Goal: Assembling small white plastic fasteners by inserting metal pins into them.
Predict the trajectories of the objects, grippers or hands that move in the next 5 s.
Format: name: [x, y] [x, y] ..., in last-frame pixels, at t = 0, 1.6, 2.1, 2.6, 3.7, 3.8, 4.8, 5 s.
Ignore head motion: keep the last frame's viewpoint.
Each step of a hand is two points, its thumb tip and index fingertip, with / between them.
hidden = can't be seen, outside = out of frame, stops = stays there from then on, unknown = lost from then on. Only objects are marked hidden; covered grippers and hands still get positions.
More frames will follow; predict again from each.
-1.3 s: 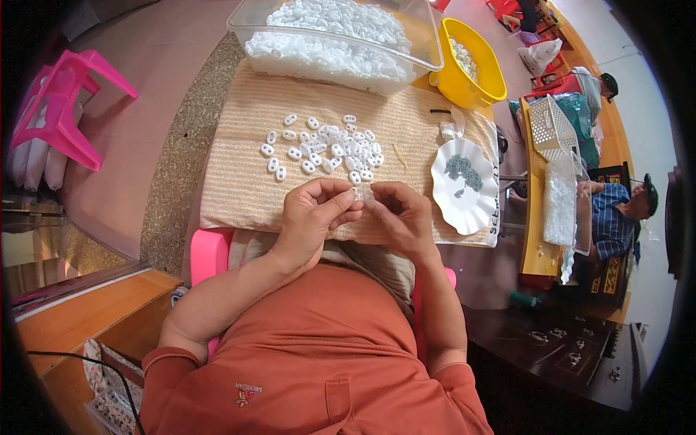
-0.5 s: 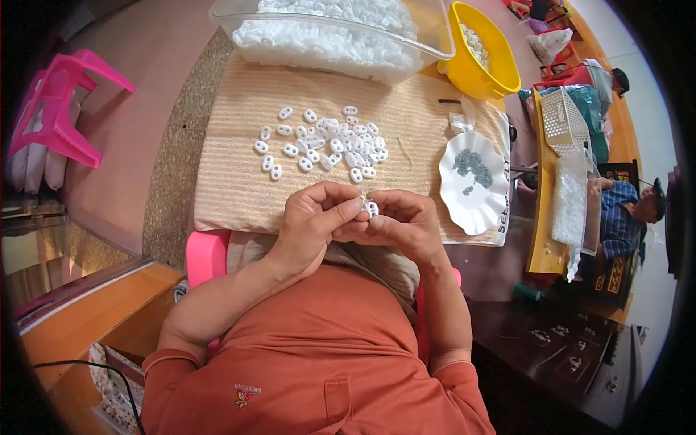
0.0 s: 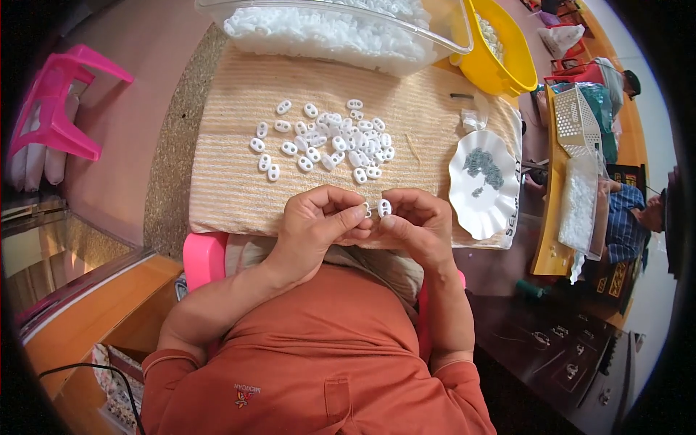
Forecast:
white oval two-hole fastener shell: [384, 208] [378, 213] [378, 214] [382, 221] [377, 223] [379, 224] hidden hidden
small white plastic fastener insert: [367, 210] [369, 215] [371, 216] [375, 223] hidden hidden hidden hidden
left hand: [357, 209]/[361, 201] [362, 216]/[365, 208] [364, 217]/[368, 210] [367, 223]/[369, 214] [370, 221]/[367, 222] [370, 221]/[368, 222] [373, 222]/[374, 220] [374, 225]/[375, 222]
right hand: [386, 220]/[383, 195] [381, 224]/[377, 200] [382, 227]/[376, 202] [385, 233]/[381, 210] [378, 235]/[373, 212] [378, 235]/[373, 212] [549, 81]/[551, 78] [511, 110]/[511, 102]

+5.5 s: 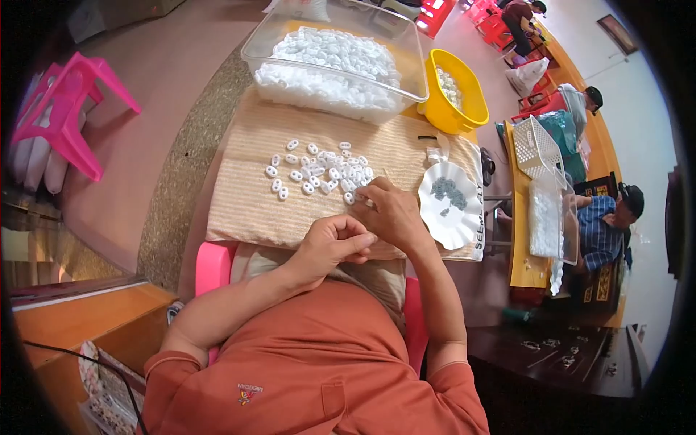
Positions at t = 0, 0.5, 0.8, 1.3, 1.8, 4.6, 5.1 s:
small white plastic fastener insert: hidden hidden hidden [362, 214] [362, 222] [368, 242] [369, 240]
left hand: [368, 238]/[367, 238] [366, 235]/[366, 235] [366, 234]/[366, 235] [357, 220]/[358, 218] [356, 224]/[358, 216] [365, 242]/[366, 237] [365, 242]/[367, 237]
right hand: [363, 205]/[364, 195] [368, 191]/[370, 184] [370, 191]/[371, 185] [368, 218]/[364, 213] [370, 223]/[363, 216] [451, 213]/[452, 212] [423, 230]/[425, 227]

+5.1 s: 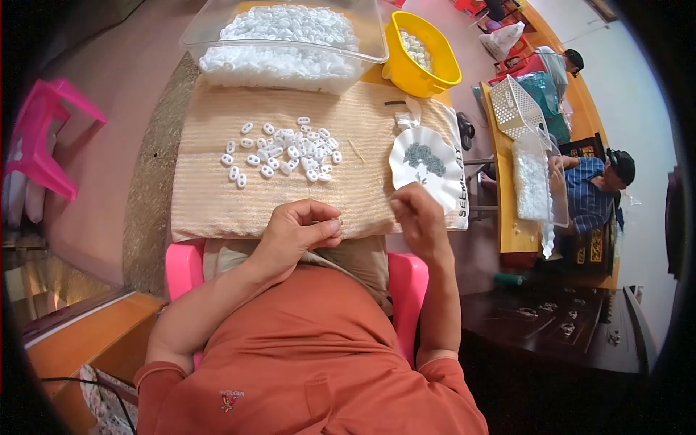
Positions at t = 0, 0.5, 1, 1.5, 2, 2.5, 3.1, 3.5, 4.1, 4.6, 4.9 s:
right hand: [398, 203]/[400, 200] [351, 236]/[354, 229] [347, 231]/[349, 226] [344, 228]/[345, 223] [347, 223]/[345, 221] [428, 182]/[428, 182] [430, 180]/[431, 179] [430, 179]/[430, 182] [430, 181]/[431, 179] [370, 214]/[367, 212] [350, 226]/[346, 222]

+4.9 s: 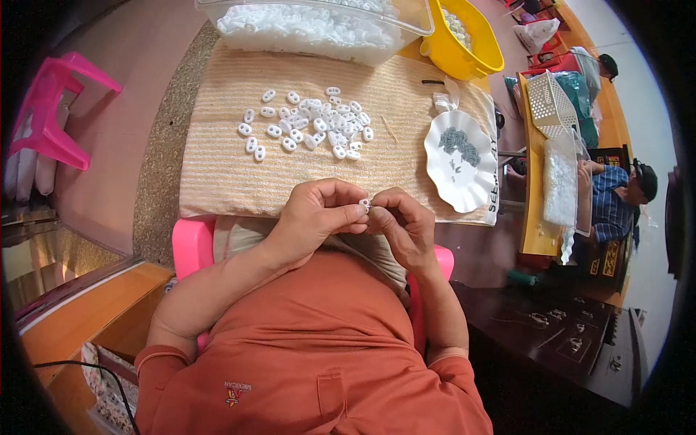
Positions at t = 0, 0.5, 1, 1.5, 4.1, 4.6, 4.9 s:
small white plastic fastener insert: [364, 204] [364, 206] [365, 209] [364, 212] hidden [353, 188] [351, 186]
tiny metal spring pin: hidden [372, 207] [371, 209] hidden hidden [359, 184] [358, 182]
right hand: [376, 211]/[373, 207] [375, 211]/[372, 209] [376, 212]/[372, 211] [373, 214]/[368, 215] [368, 152]/[370, 148] [370, 160]/[373, 155] [361, 164]/[365, 156]

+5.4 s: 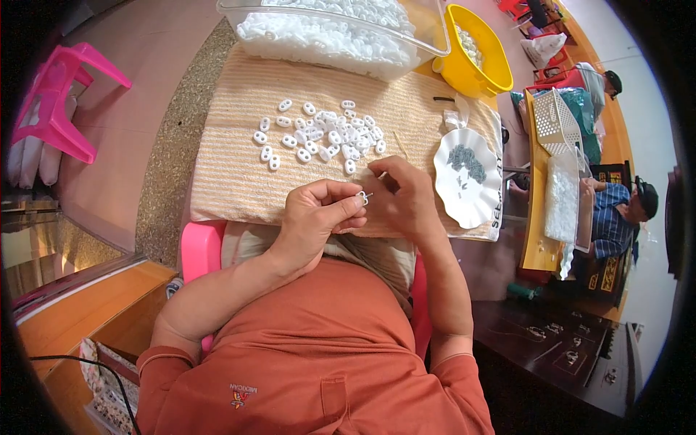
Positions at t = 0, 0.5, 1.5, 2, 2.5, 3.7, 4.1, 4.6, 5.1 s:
white oval two-hole fastener shell: [371, 173] [376, 175] [382, 178] [386, 171] [386, 168] hidden hidden hidden [377, 185]
right hand: [371, 181]/[375, 170] [381, 182]/[380, 172] [383, 186]/[380, 169] [388, 173]/[379, 165] [388, 173]/[380, 155] [390, 198]/[376, 175] [378, 194]/[372, 178] stops

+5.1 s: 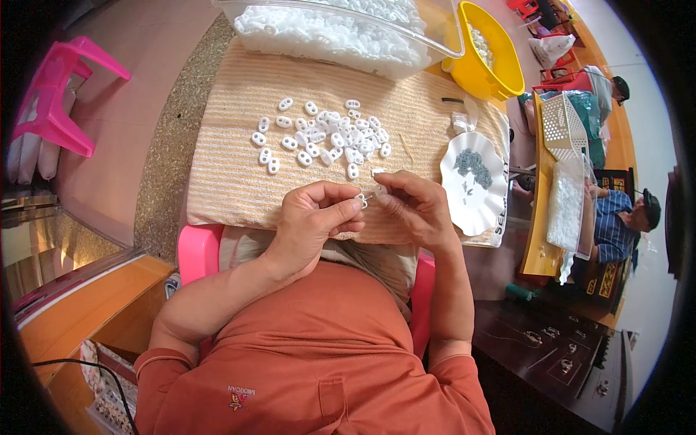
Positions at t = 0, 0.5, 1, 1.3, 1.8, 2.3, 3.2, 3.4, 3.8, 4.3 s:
white oval two-hole fastener shell: [381, 190] [381, 193] [380, 196] [378, 196] [378, 198] [375, 201] [371, 203] [372, 203] stops
right hand: [381, 199]/[377, 180] [384, 204]/[379, 179] [383, 206]/[378, 181] [384, 207]/[376, 184] [385, 209]/[375, 187] [382, 212]/[370, 189] [378, 213]/[367, 191] [377, 214]/[367, 192] [379, 215]/[368, 193] [383, 220]/[373, 196]

